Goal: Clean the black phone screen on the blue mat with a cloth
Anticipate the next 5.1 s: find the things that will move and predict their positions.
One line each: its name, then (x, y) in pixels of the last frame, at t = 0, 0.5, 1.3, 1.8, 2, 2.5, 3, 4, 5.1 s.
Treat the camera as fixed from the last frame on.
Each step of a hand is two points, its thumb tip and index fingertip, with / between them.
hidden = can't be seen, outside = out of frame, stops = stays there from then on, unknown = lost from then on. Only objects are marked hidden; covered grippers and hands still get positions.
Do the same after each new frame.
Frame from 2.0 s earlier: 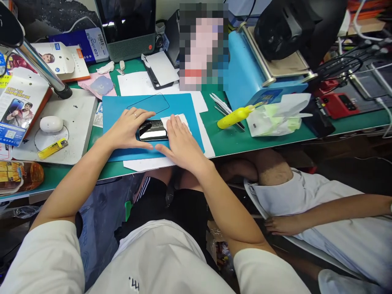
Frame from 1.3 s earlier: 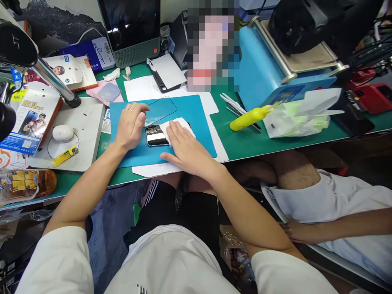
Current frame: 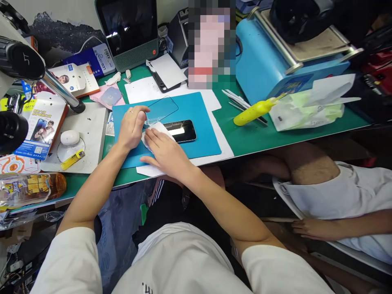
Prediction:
white cleaning cloth: (157, 133) (162, 135) (184, 126) (189, 126) (190, 136) (187, 129) (159, 129) (188, 139) (162, 128)
right hand: (138, 160)/(144, 136) (142, 158)/(148, 133) (160, 153)/(169, 127) (168, 144)/(180, 122) (167, 154)/(184, 131) (163, 143)/(179, 125) (134, 147)/(148, 125) (170, 163)/(177, 138) (133, 154)/(152, 123)

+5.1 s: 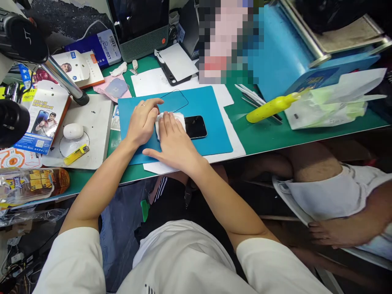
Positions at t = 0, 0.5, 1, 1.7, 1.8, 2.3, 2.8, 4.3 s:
white cleaning cloth: (170, 123) (168, 130) (205, 131) (176, 121) (170, 122) (171, 132) (166, 126) (167, 127)
left hand: (156, 106)/(165, 105) (154, 104)/(162, 103) (155, 102)/(162, 101) (154, 103)/(161, 102) (153, 103)/(160, 102) (153, 101)/(161, 101) (152, 102)/(160, 101) (148, 116)/(149, 105)
right hand: (139, 149)/(159, 117) (137, 168)/(153, 130) (173, 164)/(188, 127) (151, 151)/(161, 116) (145, 152)/(155, 117) (146, 167)/(155, 131) (145, 153)/(153, 125) (148, 158)/(153, 125)

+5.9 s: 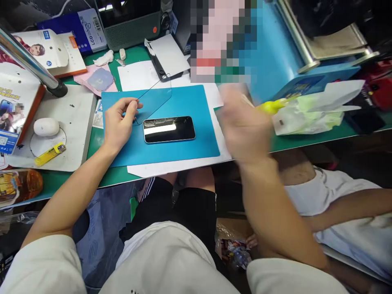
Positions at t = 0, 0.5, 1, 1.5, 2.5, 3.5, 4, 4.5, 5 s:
clear glass screen protector: (153, 100) (173, 107) (173, 119) (173, 119) (170, 125) (174, 124) stops
left hand: (138, 98)/(140, 103) (142, 104)/(147, 106) (151, 136)/(155, 134) (148, 133)/(152, 132) (158, 144)/(157, 114) (157, 144)/(157, 111) (157, 142)/(155, 115) (157, 140)/(156, 119) (157, 140)/(157, 120)

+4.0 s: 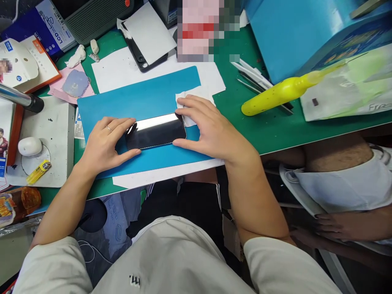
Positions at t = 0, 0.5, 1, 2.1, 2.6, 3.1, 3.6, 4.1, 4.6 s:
left hand: (141, 152)/(137, 121) (141, 150)/(138, 125) (141, 149)/(140, 126) (140, 149)/(141, 127) (141, 149)/(140, 126) (141, 150)/(139, 127) (142, 152)/(139, 122) (117, 137)/(120, 102) (136, 150)/(132, 126)
right hand: (170, 146)/(167, 114) (169, 146)/(168, 115) (169, 146)/(166, 114) (170, 147)/(167, 114) (170, 147)/(167, 115) (171, 146)/(168, 114) (171, 147)/(169, 112) (193, 133)/(180, 95) (187, 107)/(182, 107)

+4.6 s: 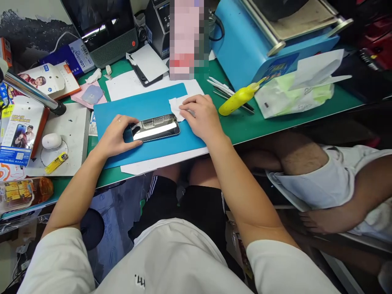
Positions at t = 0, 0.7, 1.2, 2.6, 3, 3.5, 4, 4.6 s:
white cleaning cloth: (180, 106) (169, 122) (148, 129) (166, 123) (137, 135) (156, 138) (136, 137) (160, 128)
left hand: (141, 142)/(138, 125) (143, 143)/(137, 129) (143, 144)/(138, 128) (149, 152)/(144, 121) (133, 129)/(142, 118) (130, 125)/(143, 119) (125, 122)/(142, 118) (128, 122)/(143, 117)
right hand: (181, 111)/(177, 111) (168, 126)/(166, 131) (146, 134)/(146, 140) (165, 128)/(162, 131) (137, 139)/(136, 144) (155, 141)/(152, 143) (132, 153)/(132, 144) (150, 147)/(152, 134)

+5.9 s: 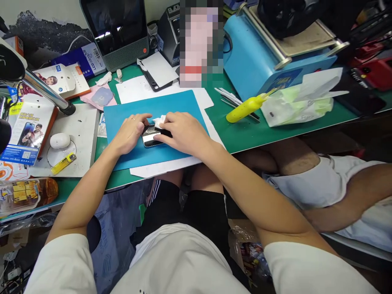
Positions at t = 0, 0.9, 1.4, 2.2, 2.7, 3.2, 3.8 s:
white cleaning cloth: (161, 123) (165, 128) (177, 134) (176, 125) (176, 125) (170, 124) (164, 126)
right hand: (156, 137)/(160, 131) (160, 144)/(163, 135) (161, 158)/(165, 132) (159, 146)/(161, 125) (160, 148)/(162, 128) (156, 149)/(157, 128) (148, 161)/(152, 130)

